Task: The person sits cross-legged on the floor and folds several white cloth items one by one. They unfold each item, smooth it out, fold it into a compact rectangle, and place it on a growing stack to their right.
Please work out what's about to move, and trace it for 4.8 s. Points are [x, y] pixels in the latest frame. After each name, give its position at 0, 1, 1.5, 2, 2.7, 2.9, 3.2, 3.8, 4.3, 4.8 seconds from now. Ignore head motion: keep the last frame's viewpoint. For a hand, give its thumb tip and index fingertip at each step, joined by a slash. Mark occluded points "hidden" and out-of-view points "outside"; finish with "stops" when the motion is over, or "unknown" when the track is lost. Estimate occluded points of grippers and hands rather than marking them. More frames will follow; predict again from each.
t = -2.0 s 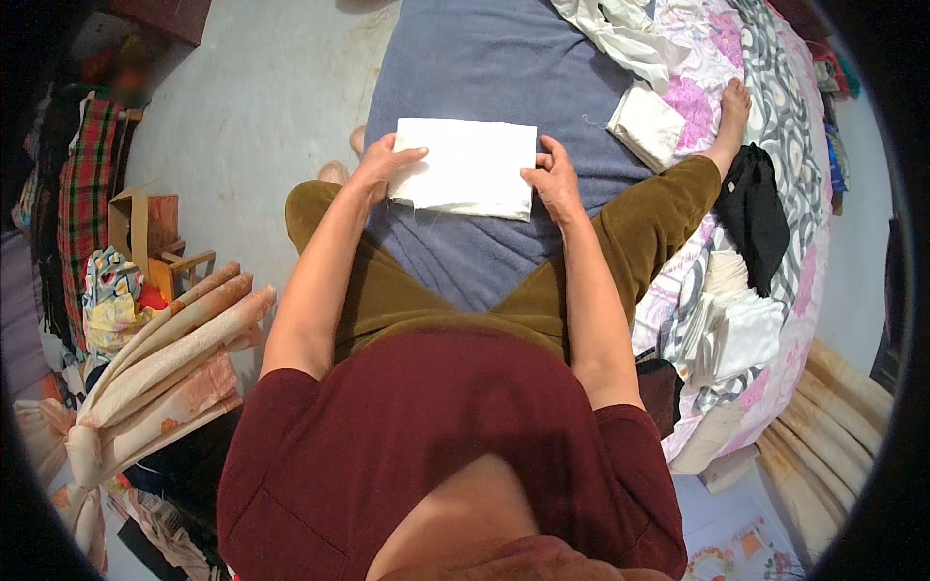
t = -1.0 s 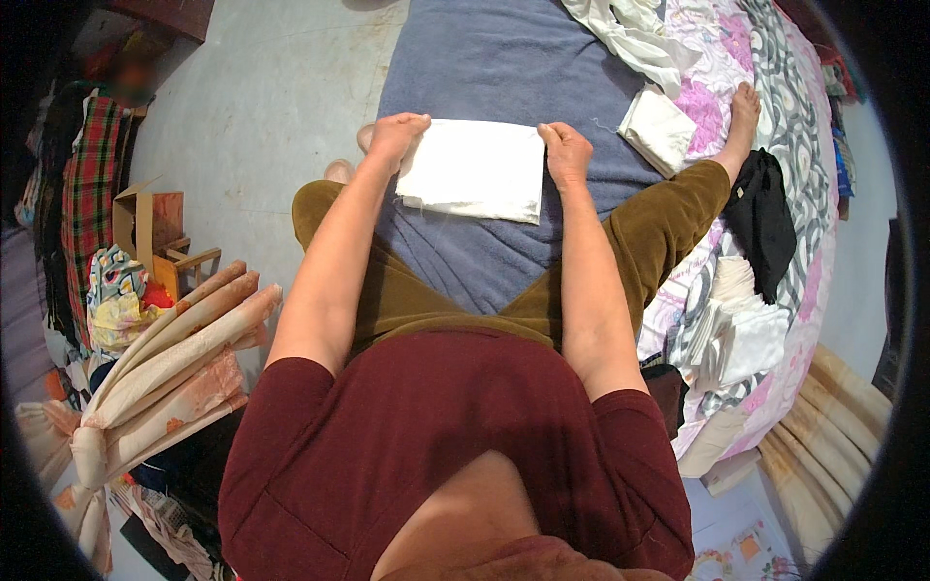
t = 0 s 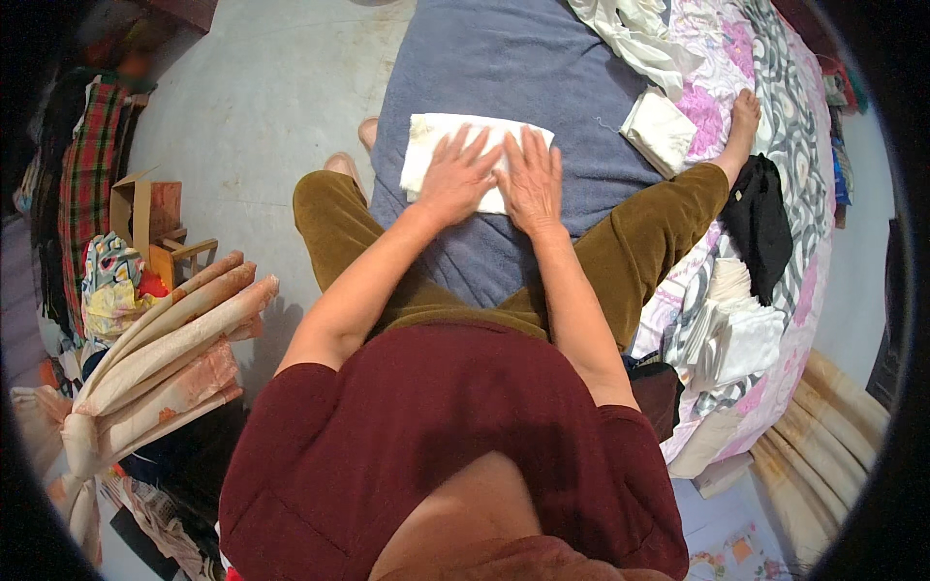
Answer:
small folded white cloth: [477, 160] [526, 160] [510, 170] [506, 174] [536, 204] [551, 209] [550, 201] [671, 139] stops
left hand: [479, 171]/[491, 139] [497, 143]/[494, 130] [479, 138]/[498, 141] [480, 144]/[494, 144] [501, 159]/[495, 125] [524, 198]/[533, 180] [486, 143]/[484, 142] [479, 177]/[477, 179] [481, 203]/[480, 202] [470, 205]/[468, 204]
right hand: [510, 169]/[524, 137] [526, 151]/[502, 132] [528, 162]/[501, 145] [514, 193]/[513, 174] [552, 197]/[530, 182] [566, 201]/[537, 180] [576, 199]/[546, 182] [675, 152]/[667, 134] [647, 149]/[626, 148] [660, 126]/[663, 114]

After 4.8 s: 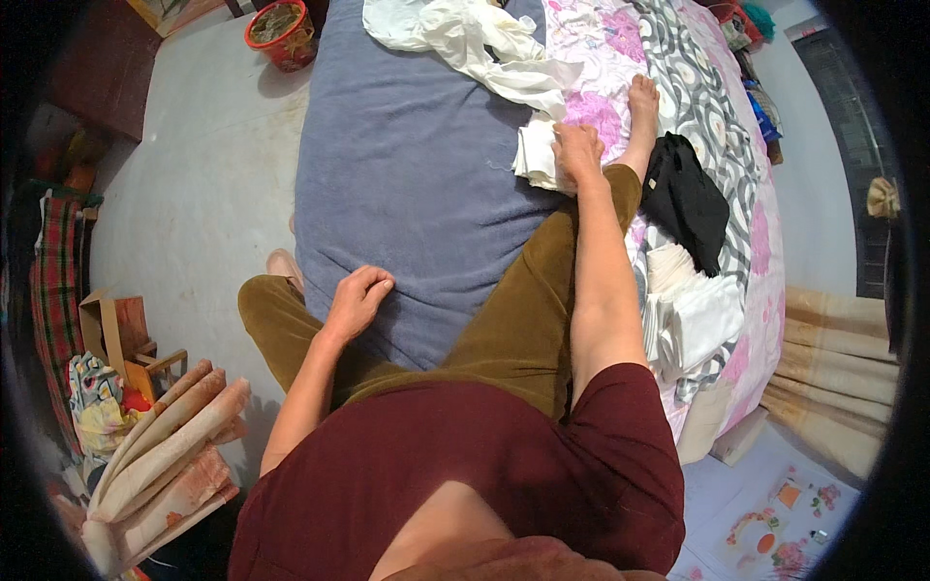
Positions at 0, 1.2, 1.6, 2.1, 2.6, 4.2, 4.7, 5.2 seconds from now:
large crumpled white cloth: [516, 70] [450, 70] [390, 297] [397, 276] [391, 261] [414, 261] [418, 264] [421, 265]
left hand: [387, 282]/[386, 281] [393, 263]/[388, 259] [351, 225]/[384, 219] [240, 228]/[238, 218] [253, 280]/[244, 279] [284, 248]/[283, 228] [261, 241]/[270, 231] [239, 247]/[246, 241]
right hand: [555, 145]/[556, 132] [475, 121]/[466, 107] [437, 323]/[419, 311] [543, 275]/[534, 269] [553, 241]/[541, 231] [552, 280]/[555, 241] [560, 291]/[562, 250] [624, 245]/[610, 233]

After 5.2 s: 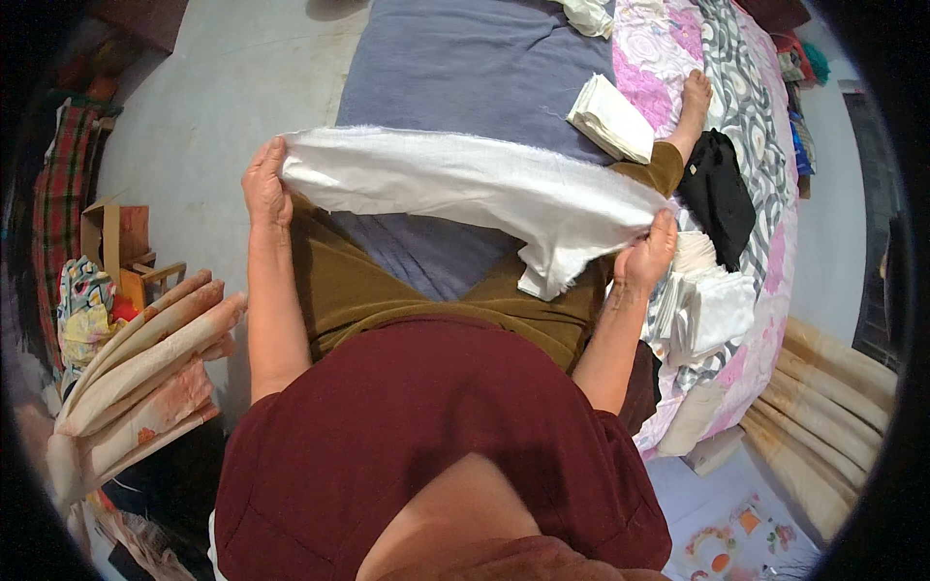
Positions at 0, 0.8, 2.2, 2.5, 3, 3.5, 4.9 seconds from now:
large crumpled white cloth: [472, 182] [417, 214] [449, 191] [466, 185] [440, 168] [397, 128] [450, 158]
left hand: [274, 140]/[282, 137] [394, 174]/[402, 88] [323, 172]/[322, 182] [311, 198]/[307, 197] [259, 155]/[261, 150] [251, 26]/outside [310, 100]/[297, 77]
right hand: [667, 211]/[655, 197] [418, 194]/[433, 114] [633, 122]/[600, 134] [674, 112]/[663, 93] [685, 107]/[673, 105] [690, 30]/outside [616, 91]/[616, 112]

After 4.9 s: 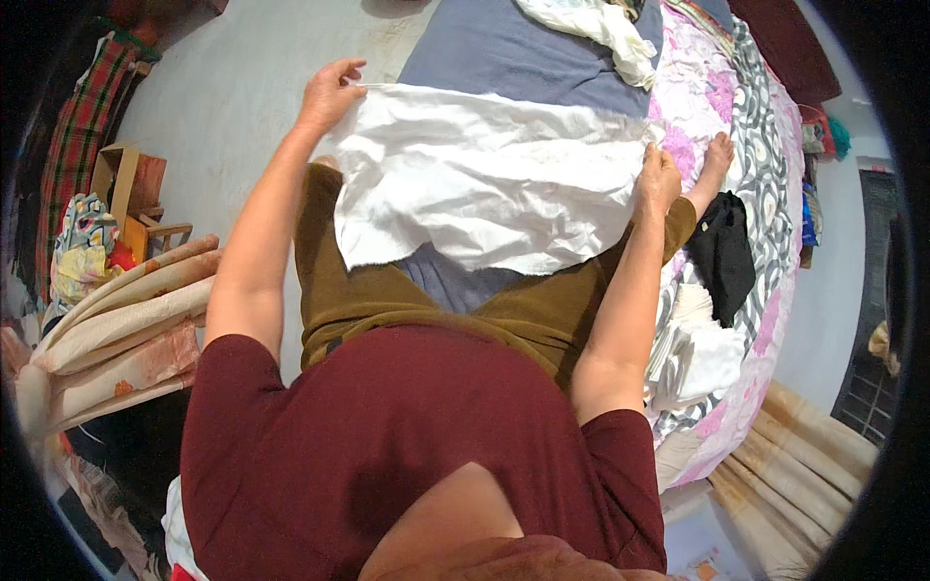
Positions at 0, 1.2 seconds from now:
large crumpled white cloth: [487, 177] [483, 76]
left hand: [364, 91]/[356, 65] [285, 59]/[288, 39]
right hand: [650, 144]/[646, 163] [675, 166]/[674, 159]

